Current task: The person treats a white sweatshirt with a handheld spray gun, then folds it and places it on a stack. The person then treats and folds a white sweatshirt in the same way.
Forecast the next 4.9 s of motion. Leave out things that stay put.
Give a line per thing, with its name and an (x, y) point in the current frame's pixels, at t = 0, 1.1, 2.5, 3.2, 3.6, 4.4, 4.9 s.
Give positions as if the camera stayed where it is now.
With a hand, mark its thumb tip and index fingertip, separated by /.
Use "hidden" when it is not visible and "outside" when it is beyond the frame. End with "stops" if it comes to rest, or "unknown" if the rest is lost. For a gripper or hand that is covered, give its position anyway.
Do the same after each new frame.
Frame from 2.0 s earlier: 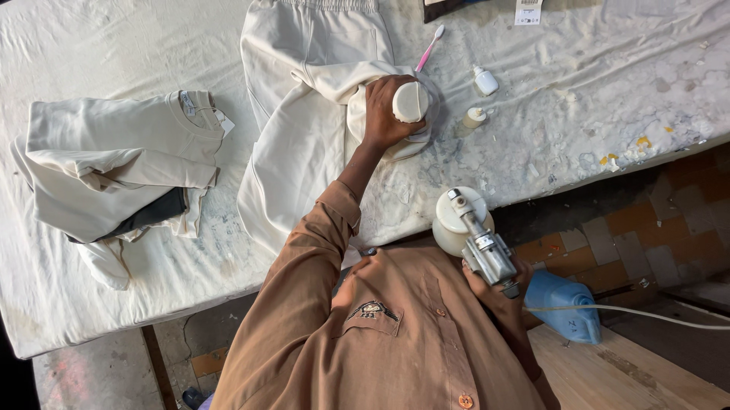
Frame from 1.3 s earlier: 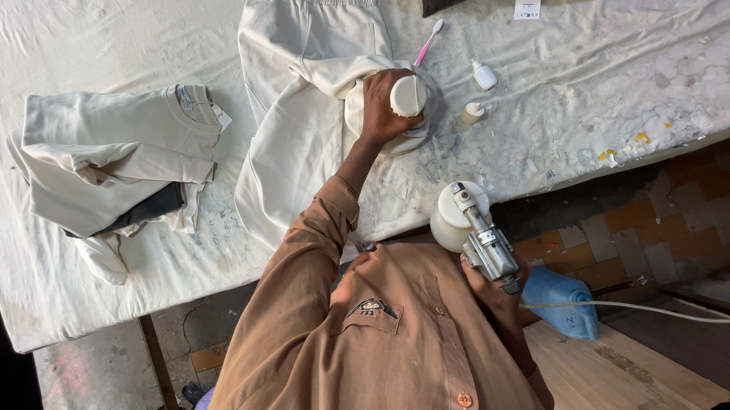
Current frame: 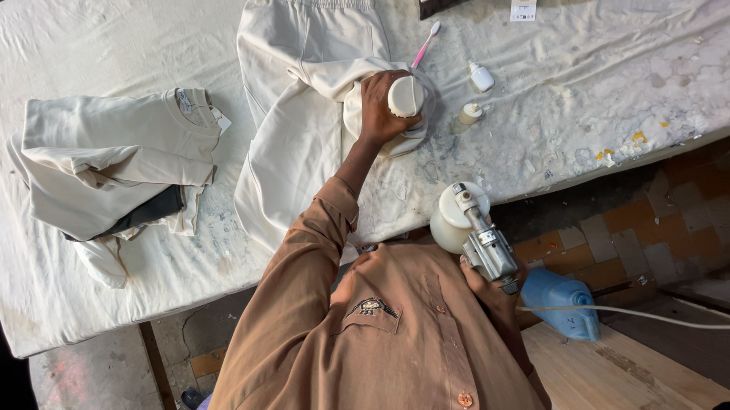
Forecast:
metal spray gun with white tank: (476, 232) (475, 236) (480, 238) (531, 196) (569, 133) (573, 126) (575, 119)
left hand: (418, 115)/(410, 76) (418, 115)/(409, 74) (418, 114)/(409, 70) (415, 127)/(402, 88) (420, 141)/(382, 95) (431, 137)/(399, 90) (430, 131)/(402, 98)
right hand: (463, 257)/(478, 252) (464, 260)/(477, 256) (467, 261)/(477, 259) (510, 216)/(532, 210) (544, 151)/(571, 147) (547, 149)/(563, 141) (548, 142)/(568, 132)

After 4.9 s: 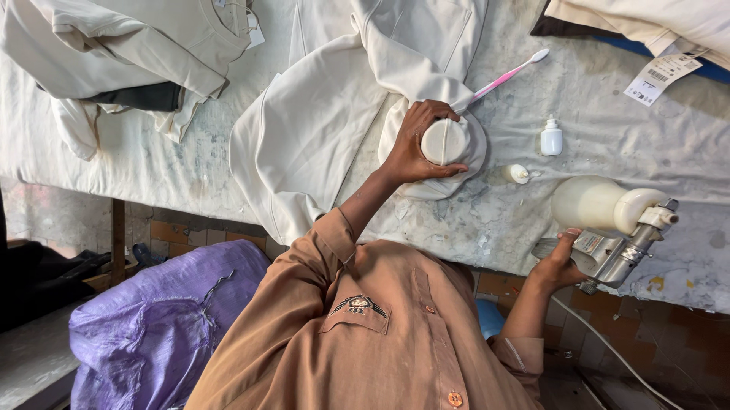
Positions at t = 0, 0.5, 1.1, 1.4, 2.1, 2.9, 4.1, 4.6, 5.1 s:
white sweatpants: (365, 74) (367, 75) (375, 67) (374, 67) (364, 75) (364, 75) (367, 59) (374, 63) (359, 58)
metal spray gun with white tank: (613, 225) (507, 292) (465, 297) (461, 294) (608, 231) (633, 222) (624, 220) stops
open cream plastic flask: hidden hidden hidden hidden hidden hidden hidden (477, 140) (503, 238)
left hand: (465, 171)/(457, 120) (452, 161)/(462, 112) (452, 152)/(468, 101) (453, 150)/(468, 97) (387, 167)/(380, 159) (362, 174)/(339, 144) (463, 110)/(466, 78) (442, 123)/(439, 100) (406, 114)/(426, 100)
right hand: (573, 232)/(598, 231) (486, 312)/(502, 310) (447, 305)/(466, 300) (452, 301)/(473, 296) (574, 229)/(600, 241) (562, 242)/(599, 261) (470, 133)/(511, 107) (446, 142)/(510, 127) (502, 229)/(550, 245)

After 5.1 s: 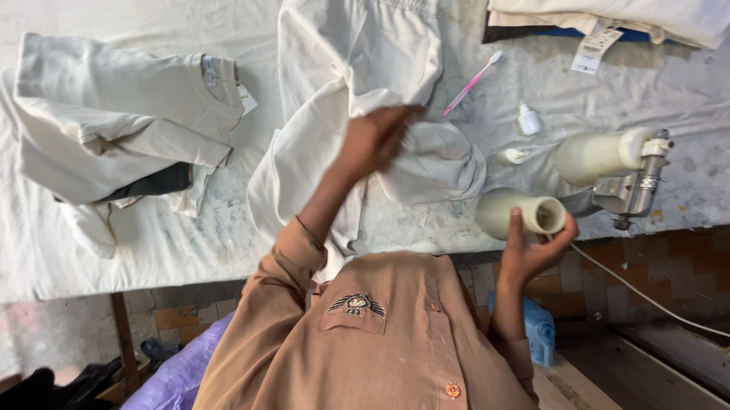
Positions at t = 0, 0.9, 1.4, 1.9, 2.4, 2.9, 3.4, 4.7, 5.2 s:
white sweatpants: (354, 97) (370, 98) (346, 237) (336, 124) (331, 69) (323, 80) (320, 88) (324, 51) (324, 51)
open cream plastic flask: (519, 215) (544, 212) stops
left hand: (406, 132)/(421, 116) outside (231, 247)/(191, 224) unknown
right hand: (513, 209)/(559, 210) outside (532, 221)/(558, 176) unknown

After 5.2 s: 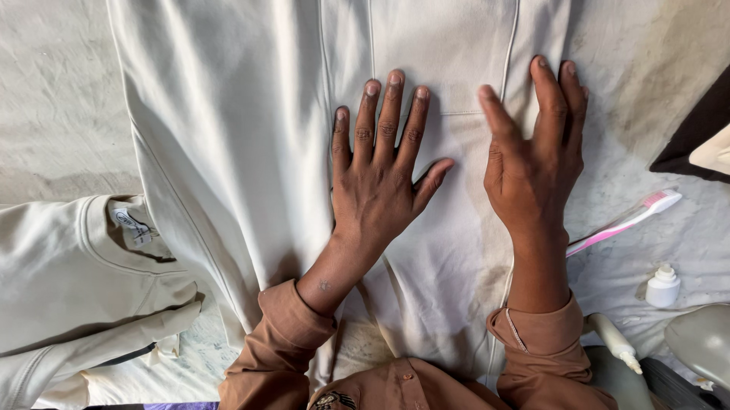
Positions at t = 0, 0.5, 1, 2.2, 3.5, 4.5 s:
white sweatpants: (331, 148) (375, 178) (382, 267) (363, 343) (366, 351) (395, 378)
metal spray gun with white tank: (700, 353) (700, 353) (700, 353) (700, 353) (700, 353) outside
left hand: (455, 160)/(423, 91) outside (477, 127)/(465, 32) (365, 318)/(369, 277) (384, 365)/(395, 317) (408, 354)/(447, 340)
right hand: (499, 120)/(492, 99) (466, 234)/(483, 214) (462, 324)/(479, 314) (431, 402)/(452, 382) (647, 362)/(728, 373) outside

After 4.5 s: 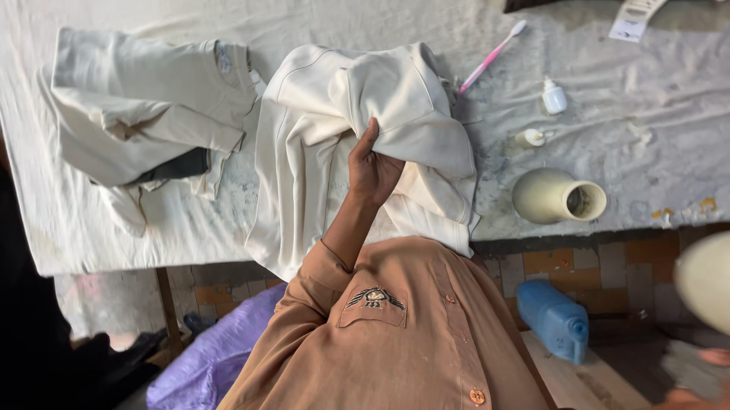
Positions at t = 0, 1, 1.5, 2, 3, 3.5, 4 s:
metal spray gun with white tank: (705, 307) (469, 252) (476, 256) (477, 253) (625, 287) (701, 195) (681, 153)
left hand: (369, 121)/(394, 110) (378, 122)/(404, 112) (380, 121)/(406, 114) (383, 121)/(408, 113) (337, 157)/(327, 155) (324, 154)/(327, 154) (322, 154)/(347, 144)
right hand: (721, 344)/outside (443, 270)/(468, 275) (447, 278)/(474, 280) (449, 275)/(475, 277) (587, 296)/(631, 290) (691, 196)/outside (679, 153)/(717, 162)

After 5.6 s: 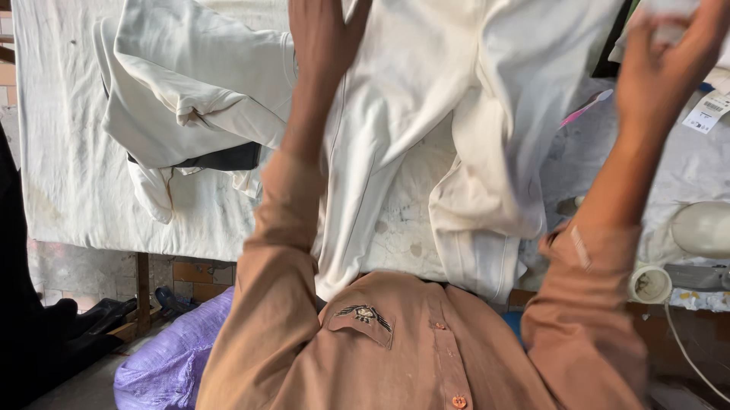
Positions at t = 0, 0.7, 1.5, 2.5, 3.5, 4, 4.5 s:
white sweatpants: (451, 91) (443, 96) (430, 122) (414, 132) (434, 129) (213, 166) (483, 133)
right hand: (627, 41)/(649, 32) (485, 246)/(533, 237) (522, 298)/(535, 293) (523, 291)/(539, 299) (325, 284)/(321, 241) outside/(300, 393) (526, 248)/(556, 241)

